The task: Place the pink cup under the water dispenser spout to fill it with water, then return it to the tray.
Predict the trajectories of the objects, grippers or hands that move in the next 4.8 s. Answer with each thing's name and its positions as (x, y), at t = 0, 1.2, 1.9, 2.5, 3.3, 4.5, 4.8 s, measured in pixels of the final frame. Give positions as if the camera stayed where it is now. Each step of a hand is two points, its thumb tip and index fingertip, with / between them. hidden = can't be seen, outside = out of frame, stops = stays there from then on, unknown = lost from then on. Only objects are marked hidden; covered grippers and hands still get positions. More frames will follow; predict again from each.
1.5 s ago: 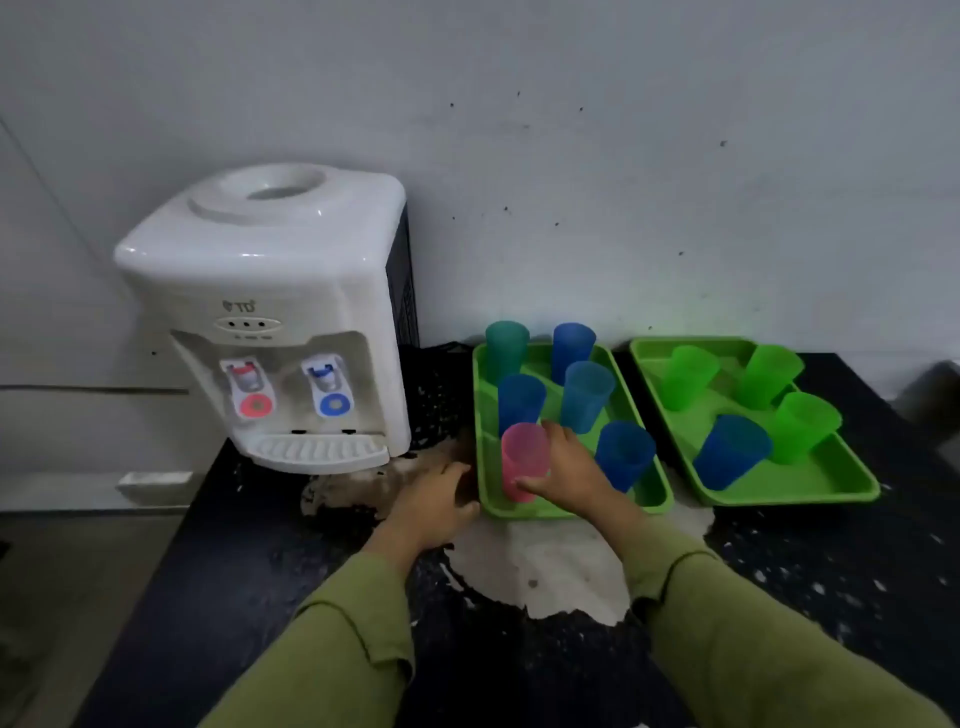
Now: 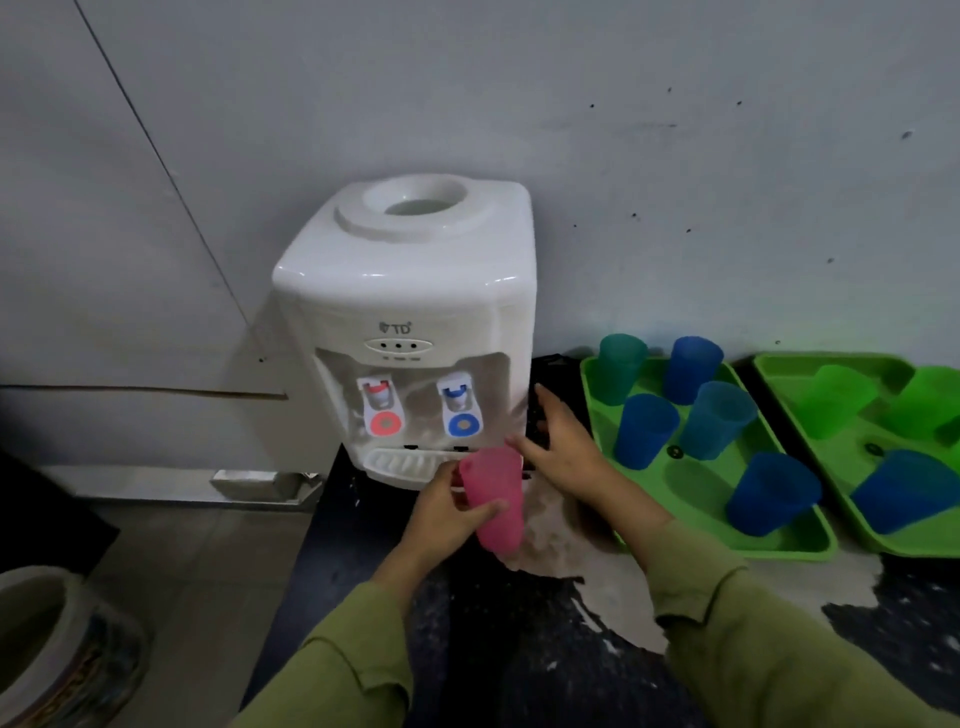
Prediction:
pink plastic cup: (495, 497) (463, 455) (460, 446) (461, 444) (460, 444) (488, 484) (554, 469)
left hand: (506, 505)/(477, 464) (463, 475)/(455, 428) (474, 476)/(455, 425) (468, 475)/(453, 427) (472, 482)/(451, 430) (507, 503)/(471, 468) (580, 491)/(537, 455)
right hand: (503, 435)/(528, 383) (481, 427)/(484, 432) (497, 383)/(503, 400) (503, 368)/(528, 355) (478, 398)/(482, 414) (651, 522)/(661, 500) (703, 549)/(707, 527)

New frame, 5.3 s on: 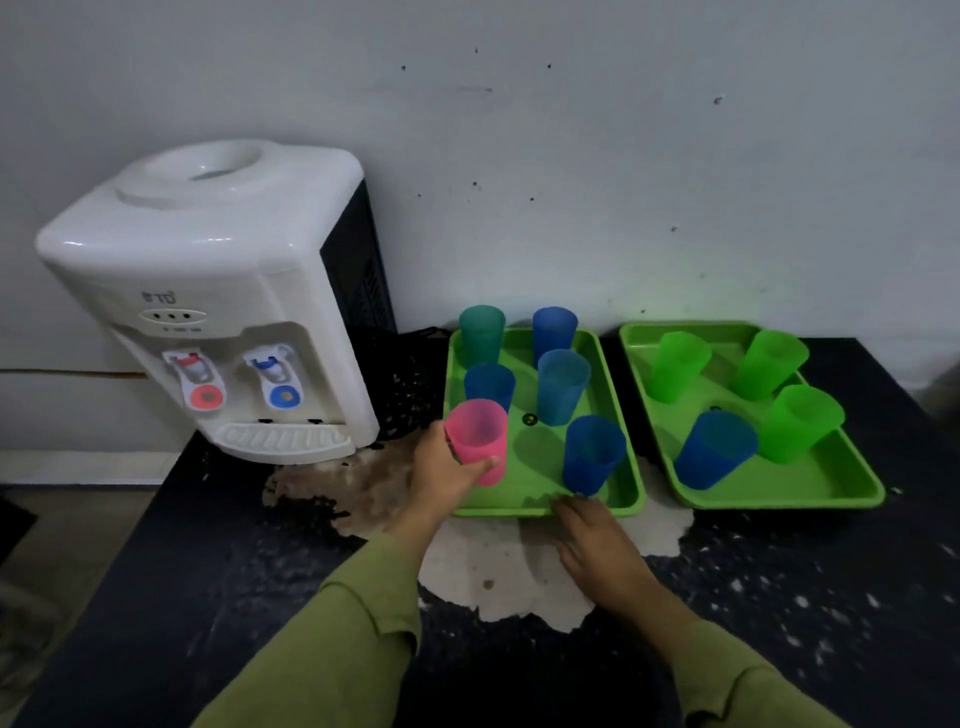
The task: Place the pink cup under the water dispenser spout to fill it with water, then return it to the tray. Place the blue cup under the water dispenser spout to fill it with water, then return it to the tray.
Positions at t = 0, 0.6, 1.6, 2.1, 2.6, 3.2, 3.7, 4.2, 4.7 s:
pink plastic cup: (478, 438) (499, 465) stops
dark blue plastic cup: (593, 453) (593, 453) (562, 394) (353, 430) (244, 440) (236, 418) (246, 419) (245, 413) (242, 412)
red dispenser tap lever: (206, 395) (206, 395) (206, 395) (206, 395) (206, 395) (206, 395) (205, 398) (165, 398) (137, 374)
left hand: (495, 463)/(460, 426) (515, 498)/(483, 450) (379, 483)/(362, 452) (222, 455)/(221, 445) (161, 395)/(167, 384) (165, 397)/(164, 397) (188, 401)/(192, 407) (142, 400)/(150, 407) (120, 365)/(122, 381)
right hand: (563, 554)/(557, 522) (590, 527)/(594, 508) (535, 412)/(584, 368) (309, 448)/(361, 397) (197, 462)/(239, 428) (190, 430)/(238, 389) (201, 437)/(249, 393) stops

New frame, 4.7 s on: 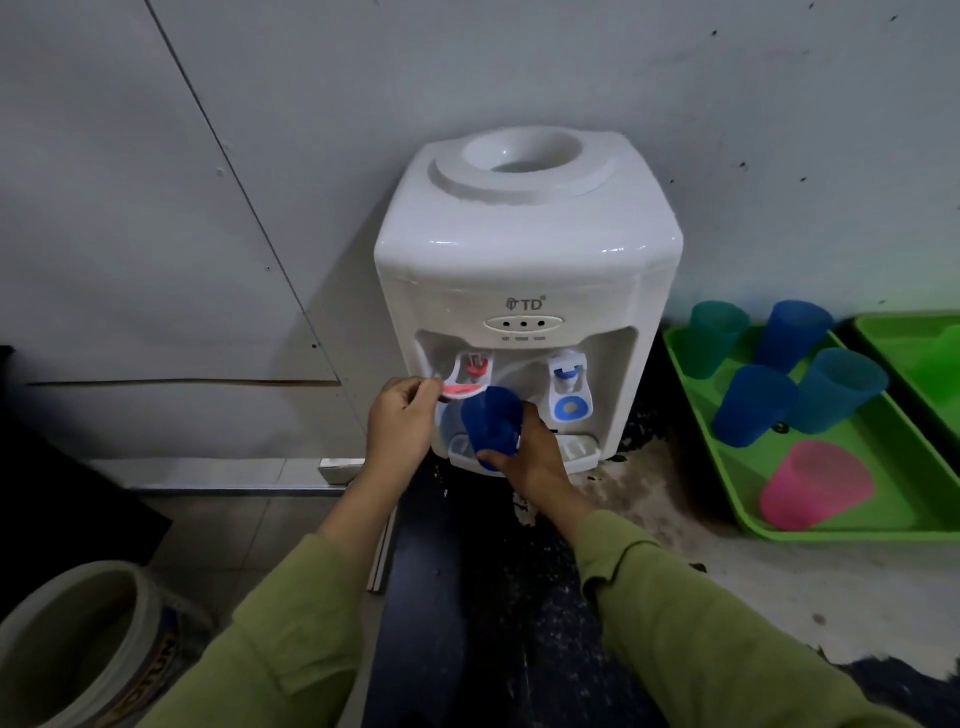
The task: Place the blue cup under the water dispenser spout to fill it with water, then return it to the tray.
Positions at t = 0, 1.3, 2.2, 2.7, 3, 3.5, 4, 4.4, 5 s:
dark blue plastic cup: (494, 423) (498, 430) (514, 459) (691, 531) (819, 553) (948, 531) (903, 472) (921, 475) (919, 477)
red dispenser tap lever: (463, 387) (477, 409) (487, 407) stops
left hand: (435, 377)/(450, 395) (453, 409)/(454, 427) (463, 445)/(465, 449) (618, 494)/(618, 496) (740, 517)/(721, 489) (802, 538)/(770, 489) (799, 533)/(752, 482) (797, 533)/(754, 481) (805, 535)/(765, 490)
right hand: (478, 455)/(506, 405) (479, 455)/(506, 405) (505, 493)/(531, 446) (688, 573)/(709, 521) (830, 597)/(846, 531) outside (910, 498)/(937, 459) (948, 477)/outside (837, 398)/(856, 355)

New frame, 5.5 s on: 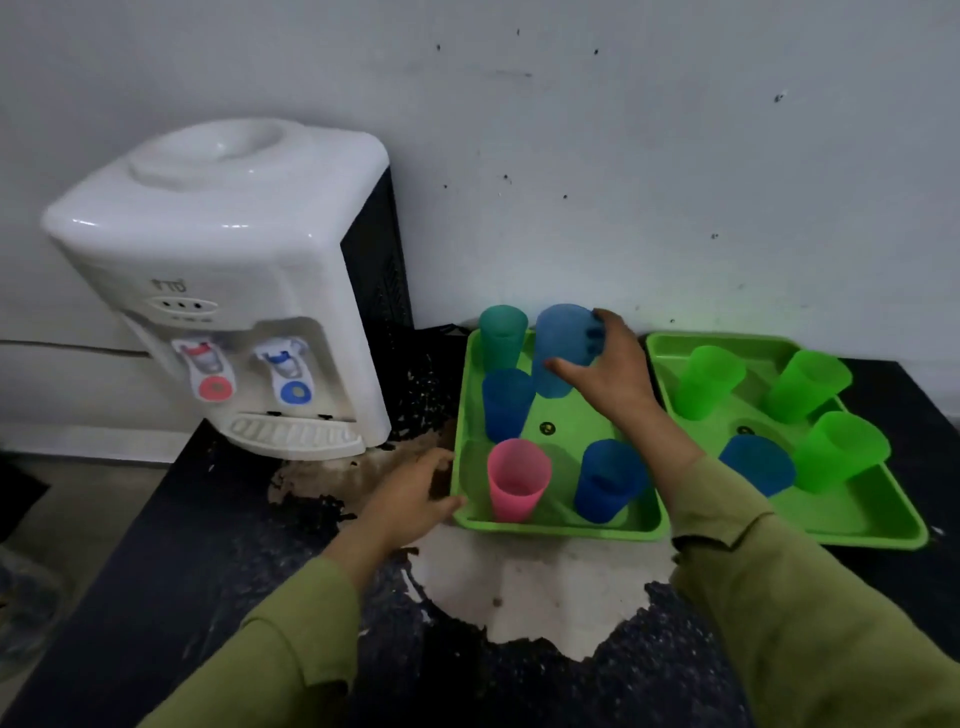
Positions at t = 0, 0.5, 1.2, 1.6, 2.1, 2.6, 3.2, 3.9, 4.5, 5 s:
light blue plastic cup: (566, 350) (401, 388) (232, 457) (231, 420) (233, 409) stops
red dispenser tap lever: (214, 386) (214, 386) (214, 386) (214, 386) (214, 386) (216, 387) (160, 376) (159, 364) (161, 365) (179, 387)
left hand: (469, 498)/(458, 452) (405, 423)/(388, 357) (232, 471)/(218, 439) (229, 436)/(214, 400) (230, 435)/(217, 382) (193, 388)/(194, 393) (127, 367)/(145, 386) (139, 353)/(137, 373) (142, 354)/(139, 376) (166, 380)/(161, 393)
right hand: (547, 359)/(593, 310) (370, 398)/(428, 339) (271, 374)/(322, 344) (293, 388)/(324, 351) (263, 450)/(282, 426) (202, 426)/(249, 386) (202, 426)/(252, 386) stops

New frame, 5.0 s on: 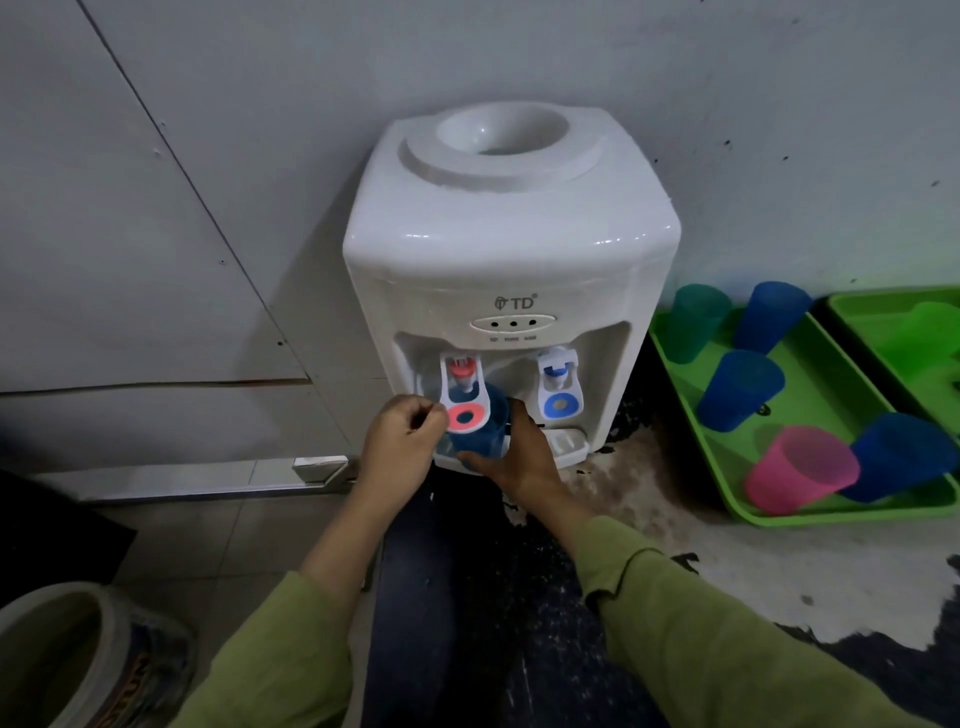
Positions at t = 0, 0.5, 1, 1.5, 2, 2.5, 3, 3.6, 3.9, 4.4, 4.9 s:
light blue plastic cup: (480, 431) (484, 432) (495, 453) (645, 450) (897, 356) (867, 366) (858, 375) (848, 386) stops
blue plastic cup: (738, 390) (738, 390) (738, 390) (738, 390) (738, 390) (738, 390) (738, 390) (745, 386) (743, 385) (638, 468) (560, 459)
left hand: (438, 409)/(447, 425) (447, 408)/(448, 420) (439, 433)/(443, 438) (558, 463)/(567, 473) (730, 459)/(703, 436) (723, 465)/(701, 443) (759, 429)/(708, 391) (780, 399)/(728, 355) (789, 394)/(728, 354) (676, 465)/(618, 422) (588, 445)/(535, 408)
right hand: (457, 455)/(492, 398) (459, 450)/(490, 396) (487, 486)/(507, 445) (625, 490)/(647, 430) (862, 384)/(890, 330) (850, 387)/(866, 350) (845, 402)/(855, 364) (861, 383)/(888, 320) (845, 349)/(864, 302) (675, 363)/(686, 317) (621, 367)/(634, 314)

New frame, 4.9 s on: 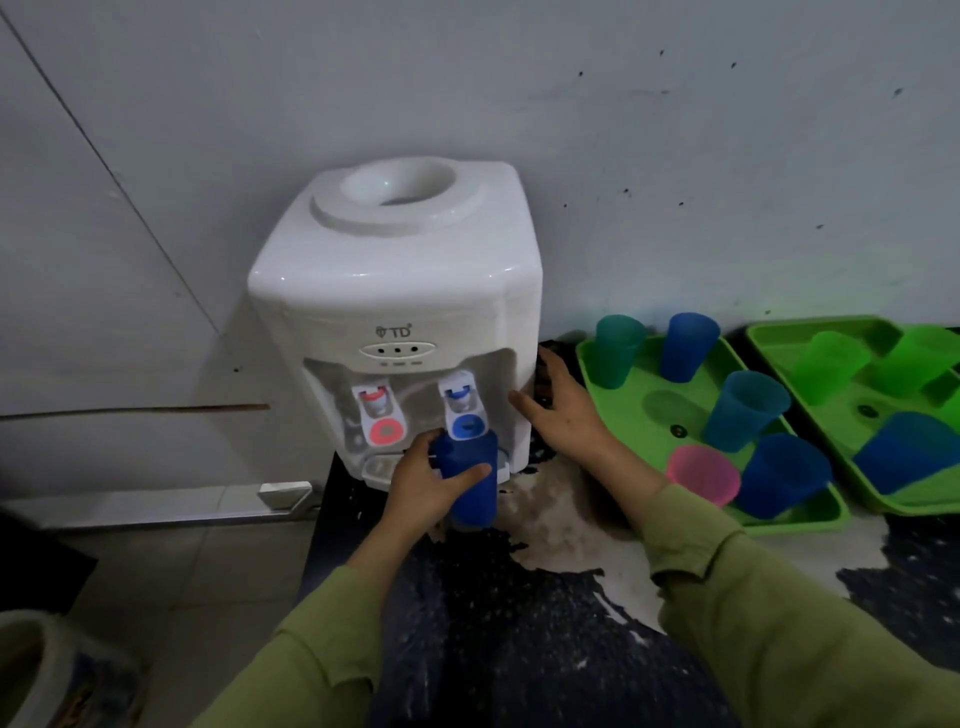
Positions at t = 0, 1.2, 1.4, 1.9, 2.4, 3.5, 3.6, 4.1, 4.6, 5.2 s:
blue plastic cup: (470, 477) (468, 453) (467, 456) (471, 444) (468, 446) (470, 448) (468, 447) (465, 456) (480, 472) (607, 411)
left hand: (487, 463)/(447, 429) (477, 463)/(452, 421) (477, 464)/(451, 422) (479, 462)/(448, 417) (476, 463)/(445, 421) (480, 465)/(448, 418) (480, 466)/(448, 419) (478, 465)/(450, 422) (496, 481)/(462, 443) (634, 422)/(589, 388)
right hand: (511, 389)/(528, 342) (487, 425)/(490, 431) (493, 434)/(493, 442) (502, 388)/(507, 399) (502, 293)/(522, 240) (485, 376)/(517, 359) (485, 390)/(500, 404) (481, 419)/(486, 427) (533, 416)/(539, 422) (673, 372)/(673, 372)

